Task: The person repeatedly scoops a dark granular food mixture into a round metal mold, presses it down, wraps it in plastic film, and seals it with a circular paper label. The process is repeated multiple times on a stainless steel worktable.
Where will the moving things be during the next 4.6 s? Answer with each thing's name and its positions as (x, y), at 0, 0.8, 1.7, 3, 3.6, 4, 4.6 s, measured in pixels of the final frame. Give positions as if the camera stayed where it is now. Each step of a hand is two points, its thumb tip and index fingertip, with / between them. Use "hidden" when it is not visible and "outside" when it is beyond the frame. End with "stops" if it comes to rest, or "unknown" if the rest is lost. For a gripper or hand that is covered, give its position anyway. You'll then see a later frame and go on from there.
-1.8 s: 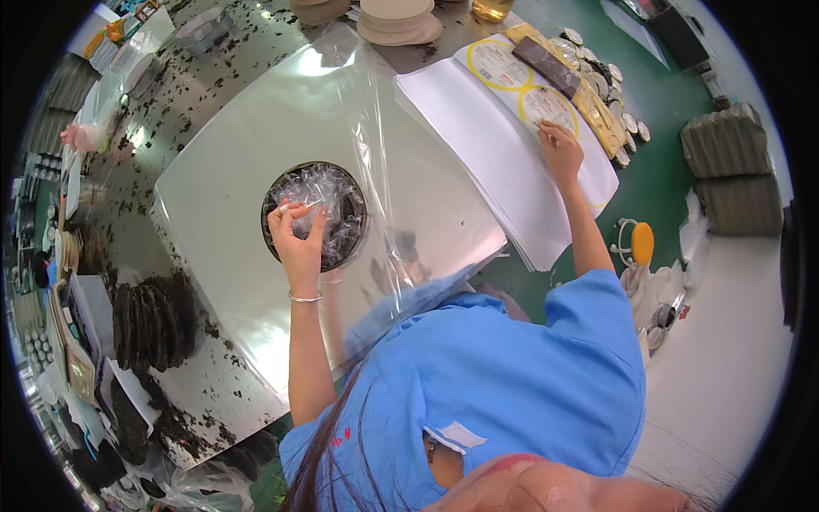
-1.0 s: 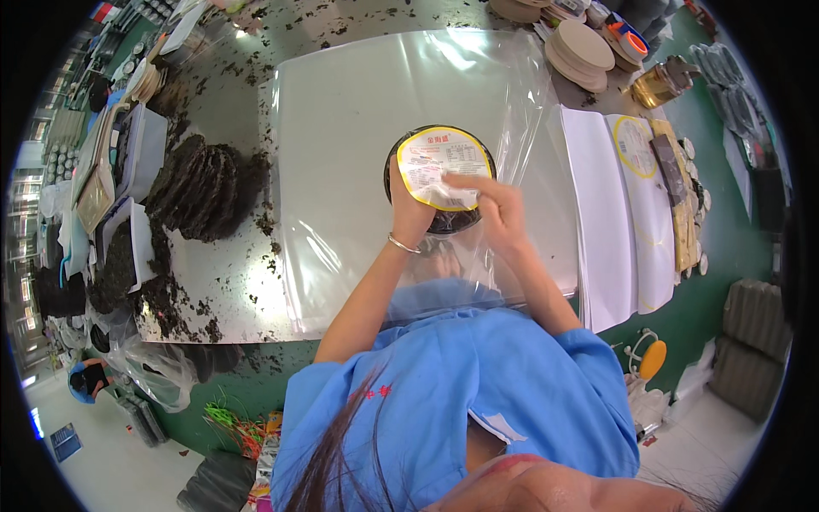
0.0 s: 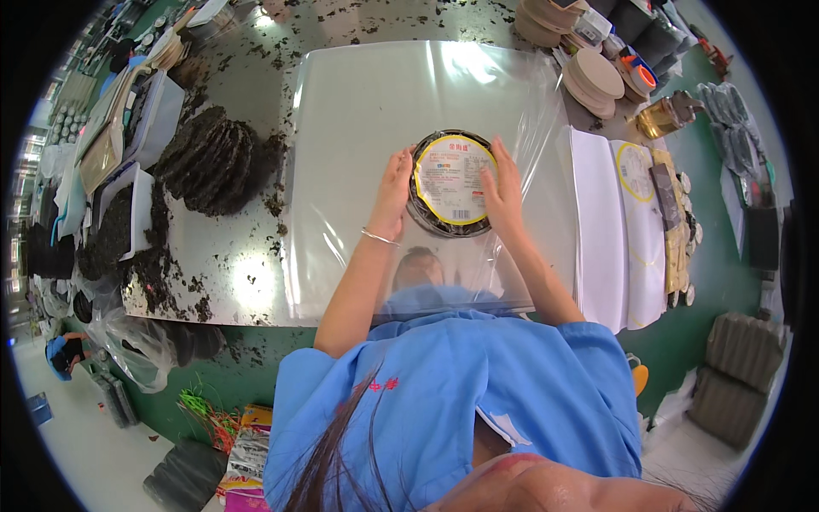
round metal ring mold: (454, 184) (454, 184) (515, 323) (442, 151) stops
film-wrapped seaweed cake: (454, 182) (619, 139) hidden hidden hidden hidden hidden
round yellow-rimmed label: (454, 179) (623, 147) hidden hidden hidden hidden hidden
beige cardboard disc: (598, 73) (598, 73) (598, 73) (591, 74) (428, 144) hidden hidden
dark round seaweed cake: hidden hidden (207, 162) (181, 162) (193, 151) (436, 126) (435, 136)
left hand: (413, 155)/(418, 152) (381, 167)/(365, 157) (466, 381)/(462, 350) (207, 129)/(182, 113) (200, 149)/(195, 135) (427, 169)/(441, 137) (441, 177)/(440, 138)
right hand: (476, 170)/(494, 139) (630, 166)/(619, 146) (508, 221)/(503, 219) (590, 92)/(595, 83) (459, 166)/(454, 160) (504, 147)/(503, 139) (464, 167)/(453, 134)

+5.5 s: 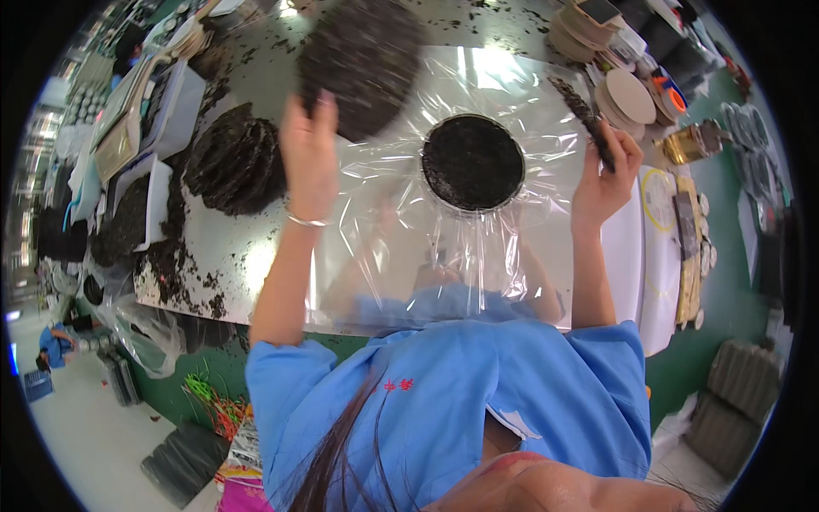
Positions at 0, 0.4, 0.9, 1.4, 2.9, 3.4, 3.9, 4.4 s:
clear plastic film sheet: (461, 179) (461, 179) (461, 179) (461, 179) (486, 161) (471, 172) (468, 188) (468, 184)
dark round seaweed cake: (361, 67) (466, 154) (473, 164) (467, 164) (473, 182) (466, 189) stops
left hand: (330, 94)/(329, 78) (432, 158)/(412, 128) (494, 200)/(505, 136) (470, 209)/(501, 161) (498, 182)/(479, 165) (453, 145)/(438, 112) (462, 178)/(476, 170) (465, 182)/(477, 167)
right hand: (585, 146)/(596, 122) (525, 211)/(507, 181) (516, 216)/(504, 190) (486, 213)/(495, 198) (499, 202)/(513, 177) (471, 195)/(483, 187) (475, 202)/(481, 188) (507, 178)/(516, 157)

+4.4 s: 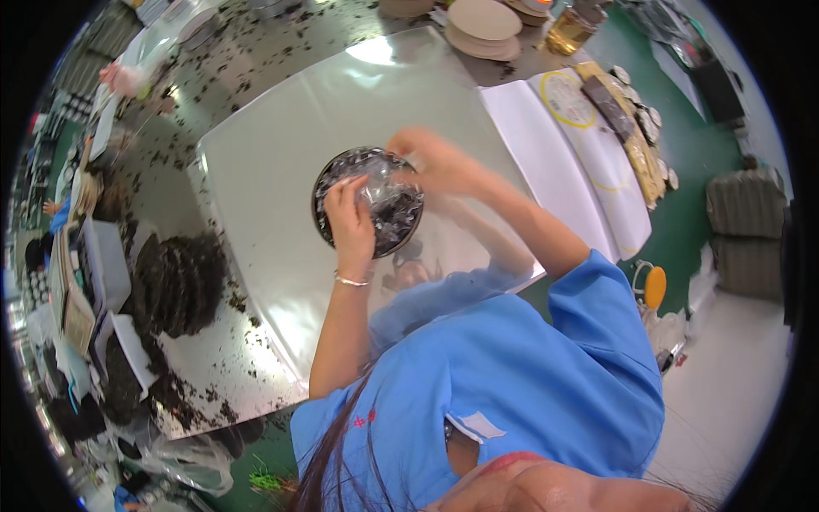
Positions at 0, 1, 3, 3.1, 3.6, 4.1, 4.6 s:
round yellow-rimmed label: (568, 99) (570, 100) (557, 96) (547, 92) (340, 199) (350, 202) (354, 214)
white label backing sheet: (601, 156) (601, 156) (591, 151) (585, 148) (586, 172) stops
left hand: (362, 199)/(365, 179) (365, 198)/(370, 183) (370, 197)/(374, 180) (370, 196)/(373, 180) (376, 196)/(353, 178) (326, 200)/(314, 185) (329, 192)/(324, 184)
right hand: (399, 173)/(398, 148) (557, 116)/(556, 109) (560, 108)/(564, 108) (557, 108)/(561, 108) (402, 220)/(373, 210) (351, 210)/(334, 175) (378, 194)/(383, 145)

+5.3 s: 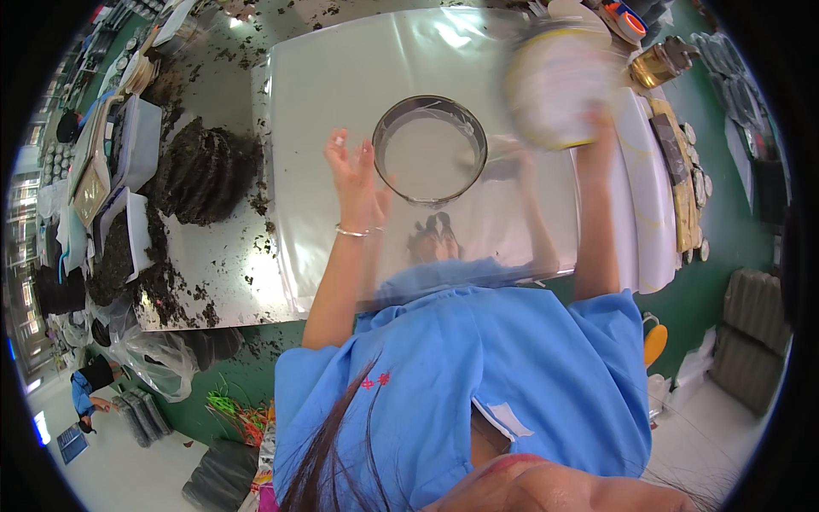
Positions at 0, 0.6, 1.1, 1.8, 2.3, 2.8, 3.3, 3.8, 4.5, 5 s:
round metal ring mold: (430, 150) (440, 175) (426, 139) stops
beige cardboard disc: (578, 23) (578, 23) (578, 23) (573, 19) (404, 116) hidden hidden hidden hidden hidden
dark round seaweed cake: (187, 166) (187, 166) (187, 166) (179, 186) (184, 97) (400, 119) (427, 133) (425, 140) hidden hidden
dark round seaweed cake: hidden hidden hidden hidden hidden (181, 172) (181, 172) (145, 115) (430, 136) (429, 142)
left hand: (372, 144)/(349, 132) (449, 229)/(441, 217) (488, 298)/(518, 248) (203, 149)/(178, 132) (205, 139)/(193, 114) (421, 159)/(409, 126) (317, 122)/(313, 94) (153, 149)/(147, 137) (454, 166)/(438, 101) (455, 188)/(465, 138)
right hand: (592, 114)/(587, 91) (511, 237)/(500, 207) (500, 202)/(484, 189) (574, 36)/(576, 31) (445, 139)/(443, 135) (439, 135)/(436, 108) (460, 155)/(437, 113) (440, 145)/(422, 129) (466, 194)/(459, 150) (467, 198)/(456, 160)

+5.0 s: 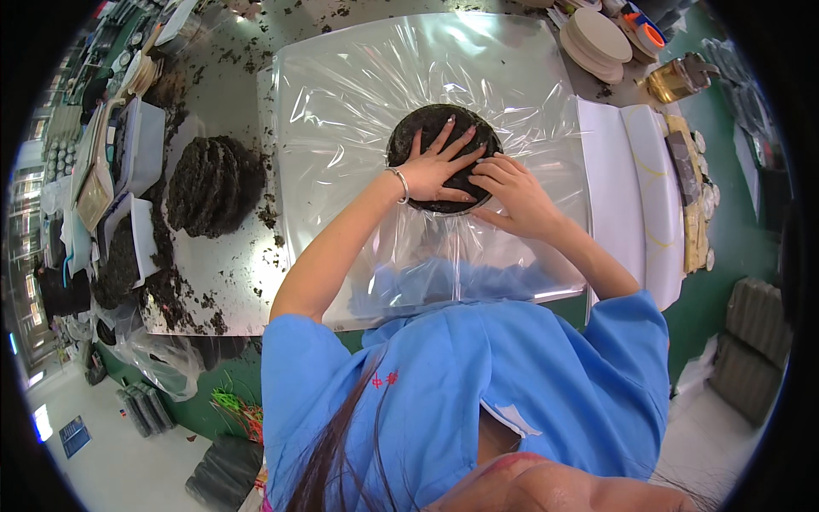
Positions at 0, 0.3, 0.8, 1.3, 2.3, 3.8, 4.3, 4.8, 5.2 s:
round yellow-rimmed label: hidden hidden hidden hidden hidden hidden (666, 273) (667, 268) (751, 305)
clear plastic film sheet: (438, 166) (438, 166) (442, 168) (435, 138) (454, 134) (427, 138) stops
white label backing sheet: (657, 200) (657, 200) (657, 200) (657, 200) (657, 200) (652, 199) (615, 208) stops
left hand: (468, 205)/(480, 152) (467, 202)/(479, 149) (466, 196)/(481, 168) (413, 189)/(375, 155) (455, 117)/(458, 111) (437, 147)/(448, 132) stops
right hand: (481, 218)/(471, 179) (520, 262)/(502, 232) (485, 255)/(480, 219) (445, 176)/(455, 183) (452, 173)/(471, 153) (656, 271)/(666, 280) (645, 282)/(650, 276) (646, 280)/(650, 271) (742, 339)/(753, 347)

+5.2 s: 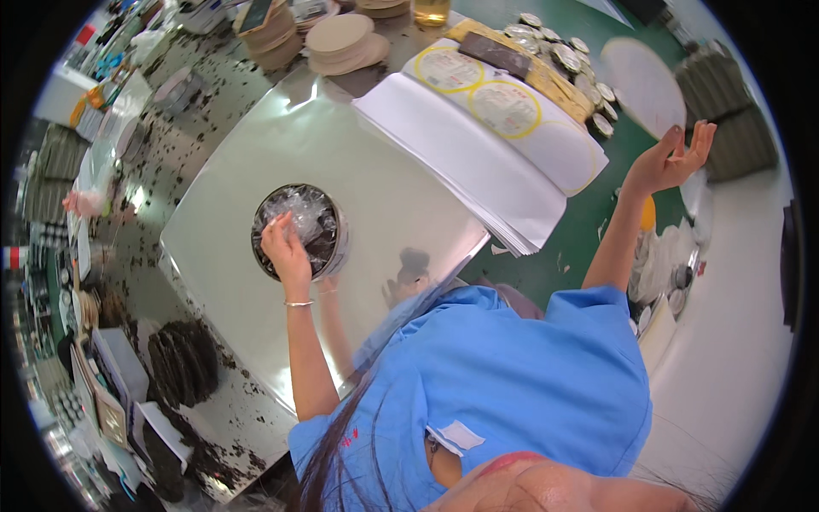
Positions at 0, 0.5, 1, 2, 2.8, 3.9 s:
round metal ring mold: (298, 233) (298, 233) (298, 233) (313, 256) (302, 265) (249, 247)
round yellow-rimmed label: (644, 87) (285, 227) (296, 228) (302, 235) hidden hidden
clear plastic film sheet: hidden hidden (307, 251) (307, 251) (322, 245) (274, 262)
beige cardboard disc: (339, 33) (339, 33) (339, 33) (339, 33) (339, 33) (380, 18)
left hand: (292, 228)/(287, 213) (300, 222)/(287, 215) (266, 242)/(253, 230) (262, 257)/(265, 246) (350, 297)/(333, 287) (189, 303)/(163, 307)
right hand: (665, 123)/(684, 115) (318, 232)/(293, 233) (289, 242)/(265, 216) (311, 204)/(299, 168) (417, 246)/(387, 232) (370, 44)/(366, 34)

